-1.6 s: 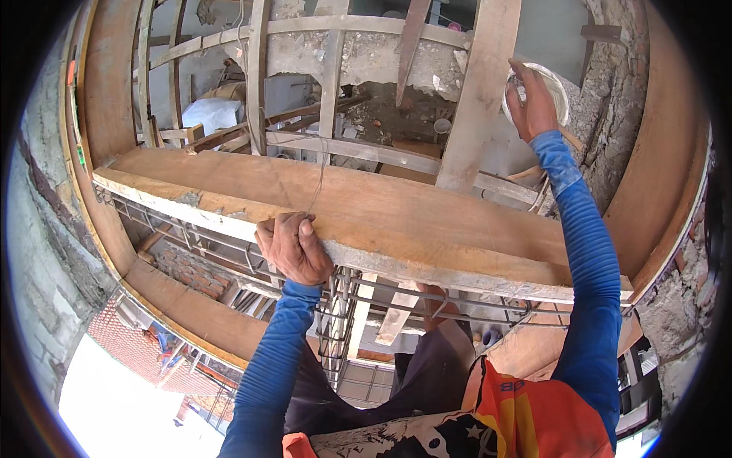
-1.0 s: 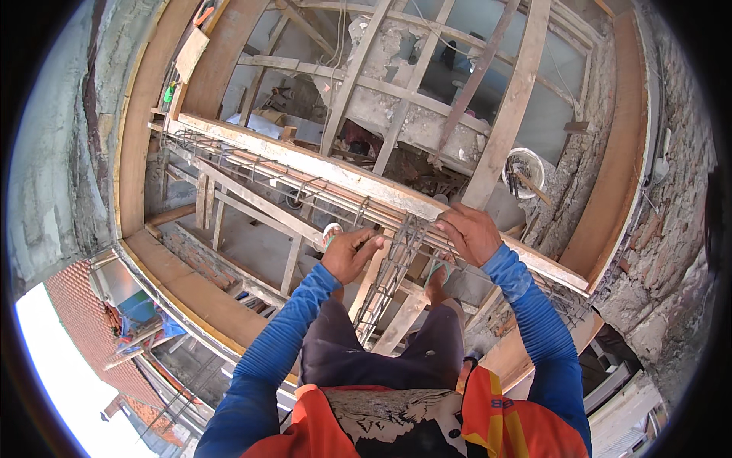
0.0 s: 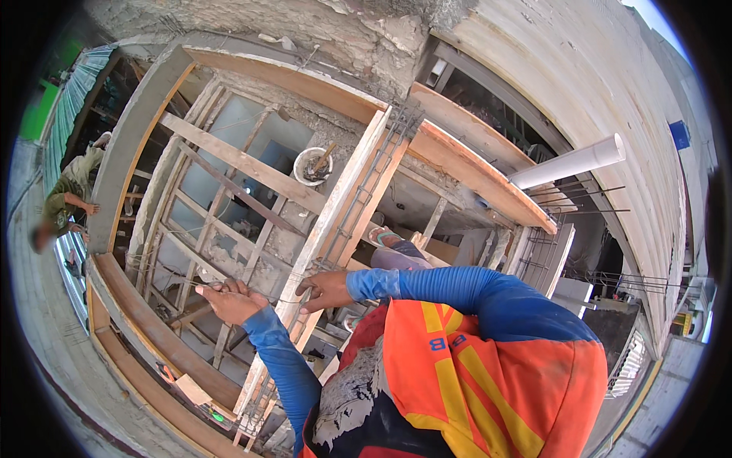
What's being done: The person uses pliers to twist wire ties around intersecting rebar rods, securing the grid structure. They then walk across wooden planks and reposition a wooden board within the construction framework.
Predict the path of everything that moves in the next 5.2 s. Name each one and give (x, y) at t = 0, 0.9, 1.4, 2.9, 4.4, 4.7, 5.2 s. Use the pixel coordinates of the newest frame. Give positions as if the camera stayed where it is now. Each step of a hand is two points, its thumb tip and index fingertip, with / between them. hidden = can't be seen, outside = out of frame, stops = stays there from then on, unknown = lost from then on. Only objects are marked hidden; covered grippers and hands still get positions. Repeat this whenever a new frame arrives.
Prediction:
left hand: (196, 289)/(220, 289) (322, 355)/(327, 358) (335, 360)/(338, 361) (425, 345)/(427, 343) (409, 321)/(408, 318) (407, 339)/(409, 336) (380, 362)/(377, 363)
right hand: (304, 307)/(303, 295) (393, 136)/(398, 137) (388, 132)/(400, 130) (346, 251)/(340, 236) (305, 263)/(304, 256) (326, 246)/(323, 237) (353, 243)/(355, 235)

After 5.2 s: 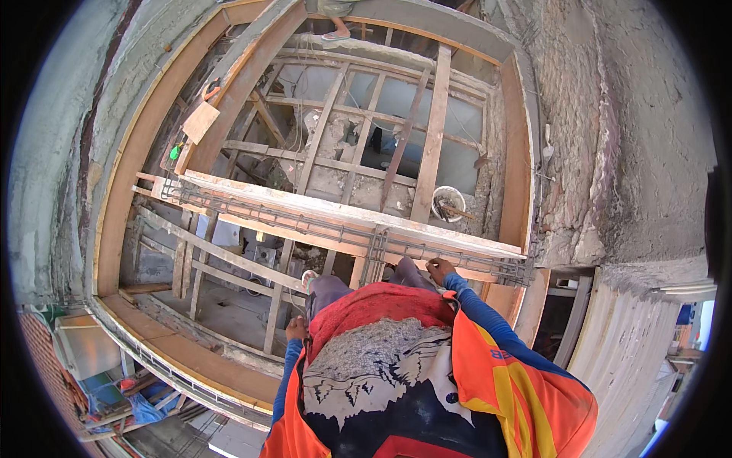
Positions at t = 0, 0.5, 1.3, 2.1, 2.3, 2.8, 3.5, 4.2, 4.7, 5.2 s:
left hand: (304, 320)/(301, 317) (287, 288)/(291, 291) (280, 288)/(282, 289) (293, 291)/(294, 292) (291, 293)/(294, 295) (299, 297)/(300, 299) (302, 301)/(305, 303) (307, 309)/(312, 310) (302, 313)/(307, 315) (301, 310)/(304, 312)
right hand: (425, 264)/(428, 263) (425, 278)/(429, 278) (419, 273)/(422, 273) (423, 274)/(423, 276) (422, 274)/(423, 274) (425, 275)/(425, 273) (427, 265)/(427, 267) (425, 256)/(425, 257) (416, 254)/(418, 254) (415, 256)/(416, 256)

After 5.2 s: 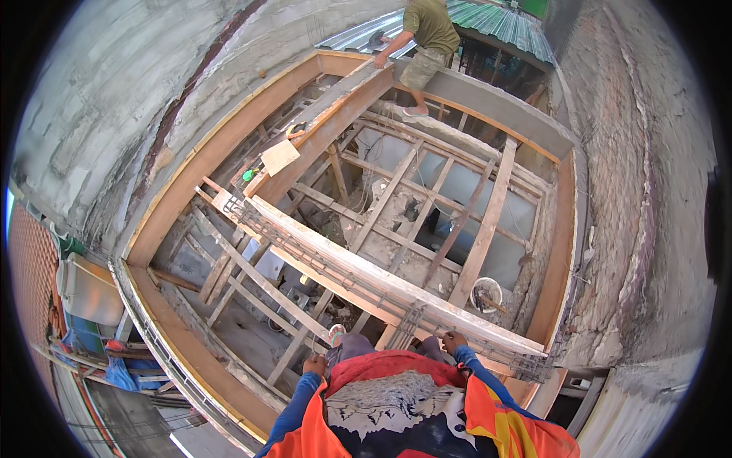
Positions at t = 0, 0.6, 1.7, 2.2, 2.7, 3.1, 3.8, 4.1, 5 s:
left hand: (321, 356)/(323, 359) (321, 355)/(321, 361) (319, 354)/(316, 355) (320, 362)/(315, 357) (323, 364)/(323, 364) (326, 366)/(330, 366) (327, 370)/(326, 368) (319, 361)/(322, 364) (330, 386)/(331, 387)

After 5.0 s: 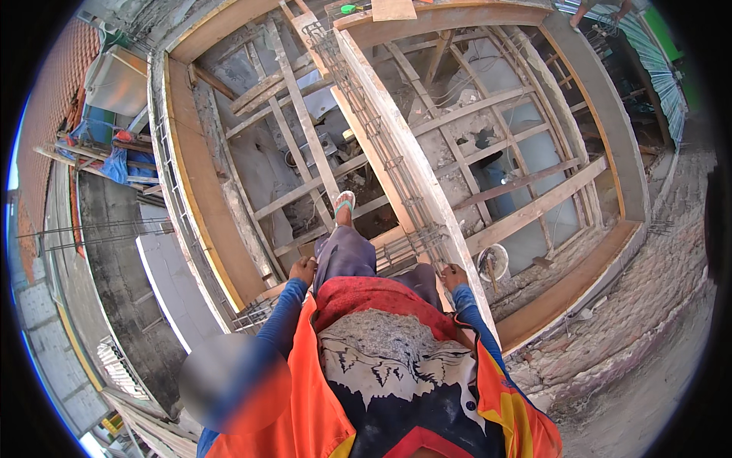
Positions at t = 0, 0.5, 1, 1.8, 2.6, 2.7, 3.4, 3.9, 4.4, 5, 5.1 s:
left hand: (318, 259)/(317, 260) (304, 234)/(307, 239) (287, 198)/(291, 202) (301, 202)/(303, 204) (348, 256)/(353, 260) (343, 248)/(347, 253) (246, 214)/(251, 214) (224, 247)/(228, 247) (204, 196)/(209, 198) (222, 161)/(226, 164) (233, 145)/(236, 148)
right hand: (446, 267)/(447, 266) (425, 293)/(430, 295) (403, 284)/(408, 282) (394, 288)/(396, 286) (374, 275)/(378, 276) (379, 263)/(383, 265) (435, 152)/(442, 144) (376, 121)/(390, 110) (372, 111)/(393, 98) stops

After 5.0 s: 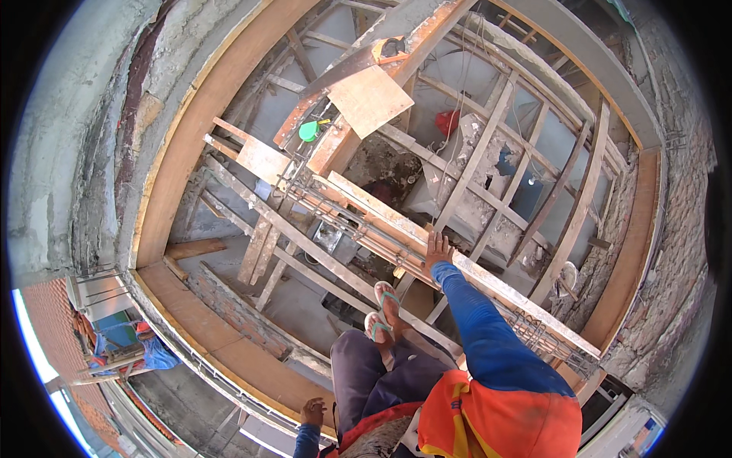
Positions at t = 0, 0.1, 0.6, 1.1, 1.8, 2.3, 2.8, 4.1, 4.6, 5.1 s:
left hand: (318, 403)/(322, 400) (315, 384)/(318, 381) (360, 204)/(336, 212) (381, 191)/(344, 199) (372, 206)/(343, 206) (384, 209)/(354, 208) (378, 223)/(343, 222) (378, 220)/(343, 220) (375, 214)/(341, 214) (369, 222)/(336, 221)
right hand: (422, 262)/(434, 230) (421, 263)/(434, 233) (420, 253)/(433, 233) (417, 230)/(435, 231) (410, 232)/(433, 239) (420, 234)/(445, 234) (448, 269)/(459, 267) (549, 236)/(545, 242) (517, 215)/(516, 214) (542, 149)/(540, 150)

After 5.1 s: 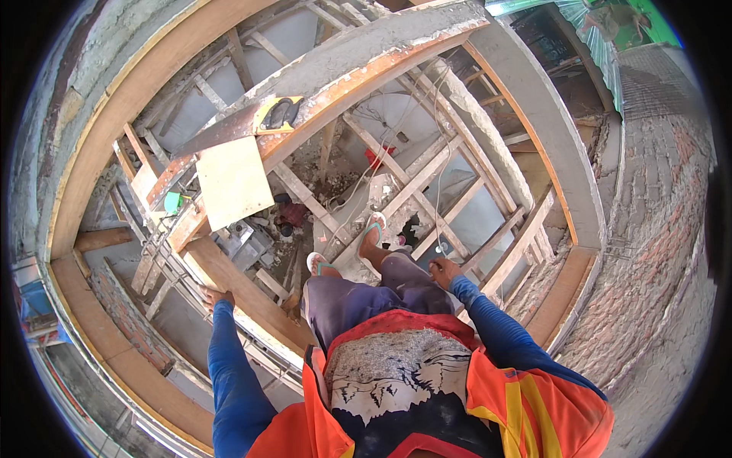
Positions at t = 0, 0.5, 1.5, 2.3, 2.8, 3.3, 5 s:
left hand: (228, 293)/(198, 286) (338, 203)/(324, 189) (416, 57)/(394, 46) (424, 44)/(399, 38) outside (485, 82)/(478, 90) (397, 35)/(398, 57)
right hand: (430, 266)/(430, 263) (476, 262)/(473, 264) (550, 188)/(547, 192) outside (472, 2)/outside (472, 5)/outside outside

